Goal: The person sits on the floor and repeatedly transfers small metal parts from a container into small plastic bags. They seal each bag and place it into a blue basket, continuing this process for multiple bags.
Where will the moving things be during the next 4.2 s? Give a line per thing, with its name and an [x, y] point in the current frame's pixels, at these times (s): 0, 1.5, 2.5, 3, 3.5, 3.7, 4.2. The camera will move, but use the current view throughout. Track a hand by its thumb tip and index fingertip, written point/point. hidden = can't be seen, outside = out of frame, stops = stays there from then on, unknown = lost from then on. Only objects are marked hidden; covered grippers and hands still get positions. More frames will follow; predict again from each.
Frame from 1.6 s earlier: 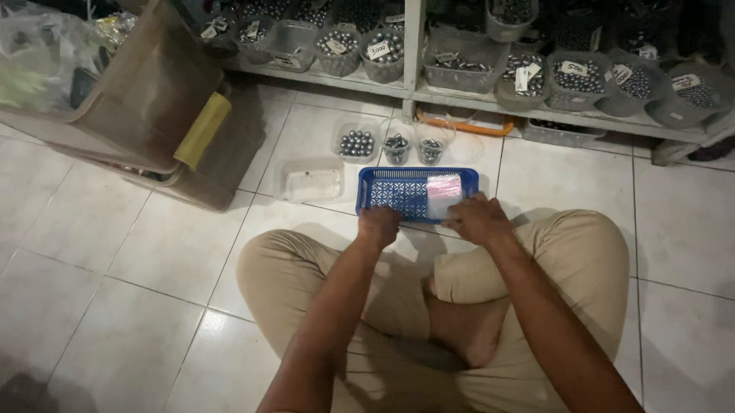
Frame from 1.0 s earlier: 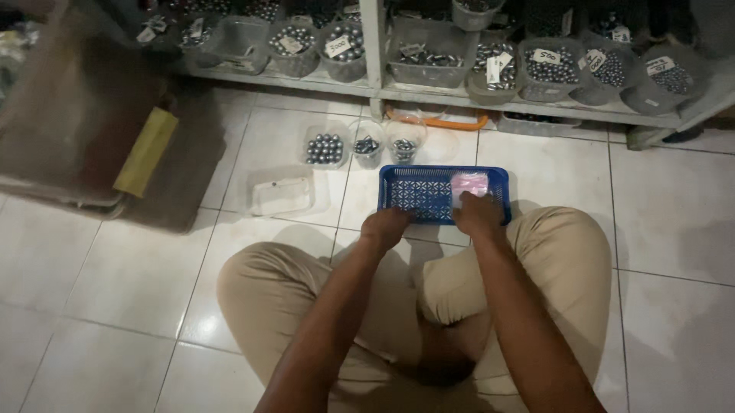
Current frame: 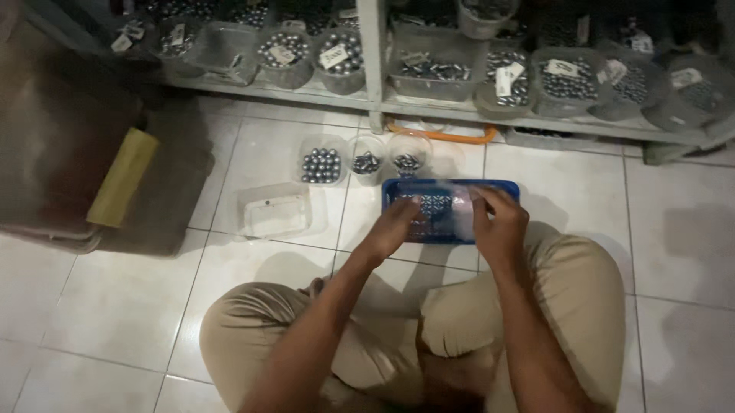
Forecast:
small clear zip bag: [464, 208] [388, 201] [377, 192] [372, 188] [379, 205] [380, 204] [373, 193]
left hand: [424, 204]/[426, 208] [371, 198]/[375, 184] [375, 200]/[368, 192] [358, 190]/[357, 184] [383, 221]/[371, 164] [391, 217]/[376, 175] [386, 201]/[369, 192]
right hand: [479, 193]/[471, 185] [395, 197]/[391, 175] [378, 191]/[378, 184] [387, 189]/[377, 188] [389, 203]/[379, 196] [378, 216]/[371, 199] [379, 201]/[378, 198]

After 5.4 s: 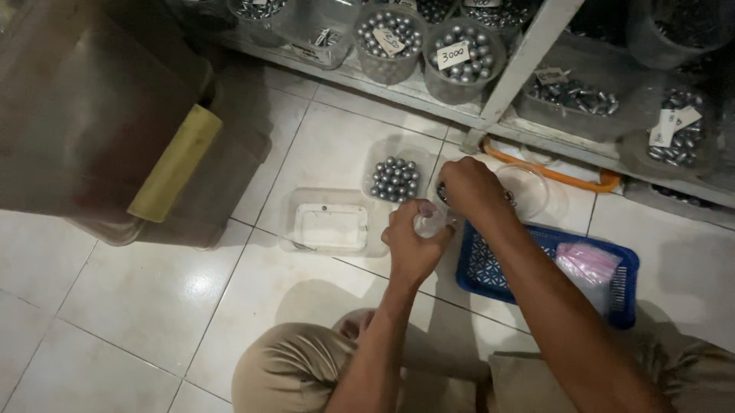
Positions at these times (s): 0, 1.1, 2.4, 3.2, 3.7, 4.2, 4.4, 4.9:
small clear zip bag: [431, 220] [463, 231] [469, 235] [433, 217] [422, 215] stops
small oblong metal weights: hidden [514, 221] [458, 235] [420, 225] [408, 221] stops
left hand: [450, 230]/[435, 214] [483, 236]/[467, 219] [499, 259]/[474, 218] [458, 236]/[442, 199] [441, 225]/[427, 197] [444, 226]/[432, 197] stops
right hand: [454, 187]/[453, 188] [522, 209]/[520, 206] [499, 235]/[478, 220] [521, 206]/[514, 191] [488, 196]/[468, 187] [461, 191]/[458, 190] [456, 190]/[458, 190] [457, 186]/[450, 175]

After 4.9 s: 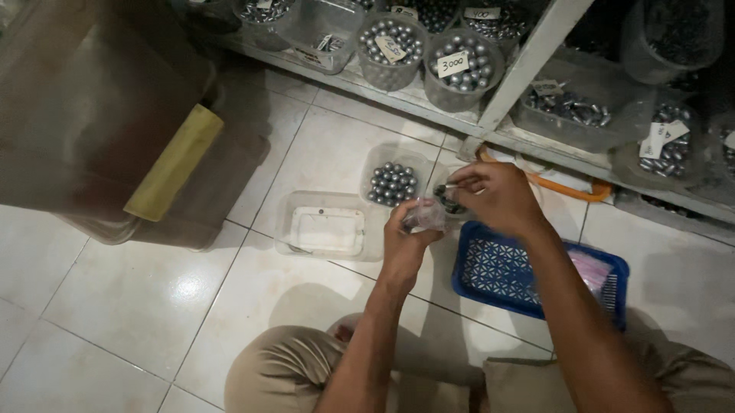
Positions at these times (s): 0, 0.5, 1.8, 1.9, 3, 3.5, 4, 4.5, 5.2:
small clear zip bag: [423, 218] [445, 222] [478, 248] [478, 248] [426, 214] [422, 211] [426, 211] [441, 211] [470, 232]
small oblong metal weights: [409, 225] [430, 226] [462, 250] [462, 251] [418, 225] [412, 225] [415, 223] [425, 220] [452, 246]
left hand: [445, 229]/[433, 201] [464, 231]/[448, 202] [499, 267]/[483, 226] [497, 262]/[482, 226] [457, 224]/[424, 188] [451, 219]/[422, 186] [453, 218]/[424, 185] [460, 221]/[435, 184] [486, 252]/[475, 204]
right hand: [457, 191]/[450, 180] [481, 223]/[488, 189] [506, 251]/[490, 236] [506, 250]/[489, 232] [483, 192]/[467, 186] [456, 188]/[455, 188] [457, 184]/[459, 195] [491, 183]/[480, 179] [488, 235]/[485, 224]

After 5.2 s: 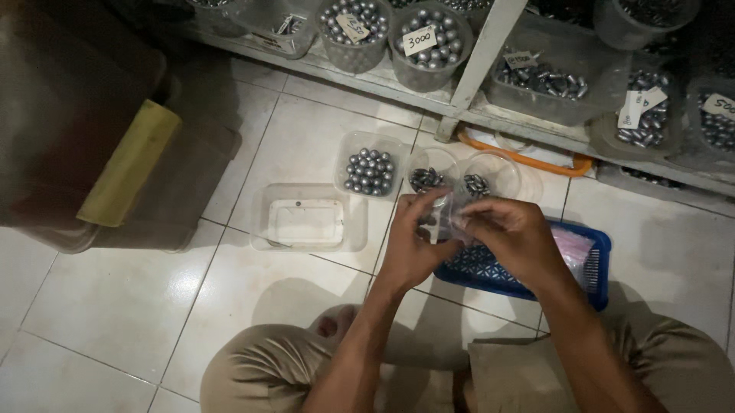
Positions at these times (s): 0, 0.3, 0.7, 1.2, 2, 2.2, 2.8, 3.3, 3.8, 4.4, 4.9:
small clear zip bag: [443, 218] [446, 216] [444, 217] [397, 204] [391, 197] [391, 197] [395, 197] [424, 202] [442, 221] [460, 239] [454, 230]
small oblong metal weights: [426, 233] [428, 232] [428, 227] [394, 215] [382, 208] [382, 208] [384, 210] [403, 215] [424, 230] [447, 246] [442, 239]
left hand: [460, 238]/[448, 188] [464, 239]/[448, 184] [467, 241]/[446, 186] [430, 211]/[395, 169] [416, 208]/[389, 175] [416, 208]/[391, 174] [422, 208]/[394, 174] [440, 209]/[419, 170] [458, 232]/[443, 192] [488, 261]/[473, 213] [483, 251]/[454, 210]
right hand: [462, 220]/[459, 209] [468, 231]/[459, 215] [474, 224]/[462, 206] [484, 201]/[480, 185] [436, 183]/[432, 182] [433, 174]/[431, 177] [437, 180]/[436, 185] [470, 192]/[466, 180] [478, 223]/[471, 209] [476, 238]/[464, 222] [483, 230]/[464, 216]

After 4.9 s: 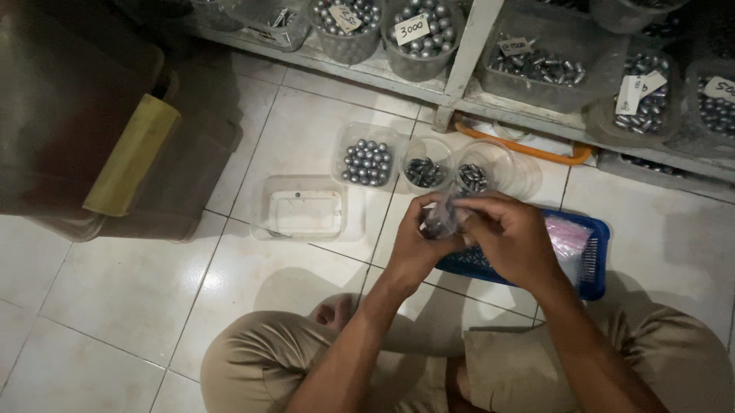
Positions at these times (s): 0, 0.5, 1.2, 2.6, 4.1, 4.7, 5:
small clear zip bag: [443, 217] [389, 193] [381, 196] [425, 192] [496, 226] [473, 227] [479, 225]
small oblong metal weights: [433, 226] [382, 205] [374, 202] [406, 208] [490, 248] [472, 245] [481, 243]
left hand: [471, 237]/[445, 198] [416, 202]/[392, 179] [406, 203]/[387, 178] [442, 213]/[416, 170] [487, 257]/[485, 230] [483, 252]/[482, 231] [477, 236]/[479, 233]
right hand: [470, 216]/[452, 203] [487, 196]/[477, 177] [420, 176]/[414, 176] [464, 177]/[457, 180] [518, 224]/[514, 212] [496, 234]/[493, 218] [502, 225]/[495, 215]

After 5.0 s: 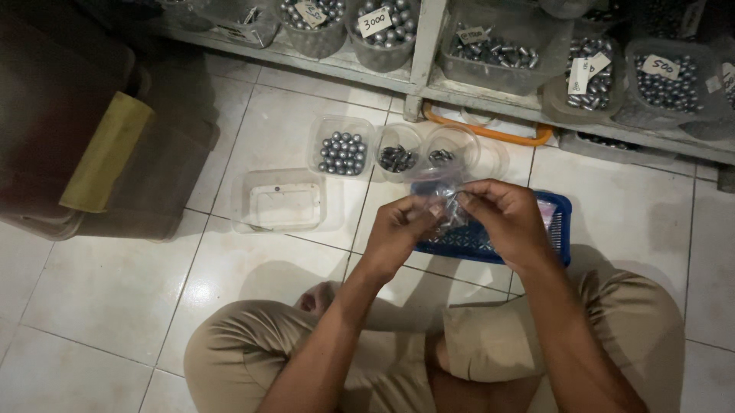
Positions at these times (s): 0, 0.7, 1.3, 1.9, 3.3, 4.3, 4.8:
small clear zip bag: [442, 200] [436, 200] [442, 213] [444, 215] [458, 230] [446, 218] [439, 205]
small oblong metal weights: [446, 216] [439, 219] [443, 236] [443, 238] [452, 250] hidden hidden
left hand: [441, 209]/[443, 208] [422, 196]/[439, 208] [430, 205]/[440, 222] [436, 210]/[447, 228] [443, 225]/[453, 240] [420, 220]/[423, 214] [412, 243]/[413, 216]
right hand: [462, 197]/[457, 189] [454, 205]/[453, 212] [466, 191]/[460, 190] [466, 191]/[461, 197] [453, 203]/[446, 200] [464, 205]/[455, 196] [459, 194]/[449, 189]

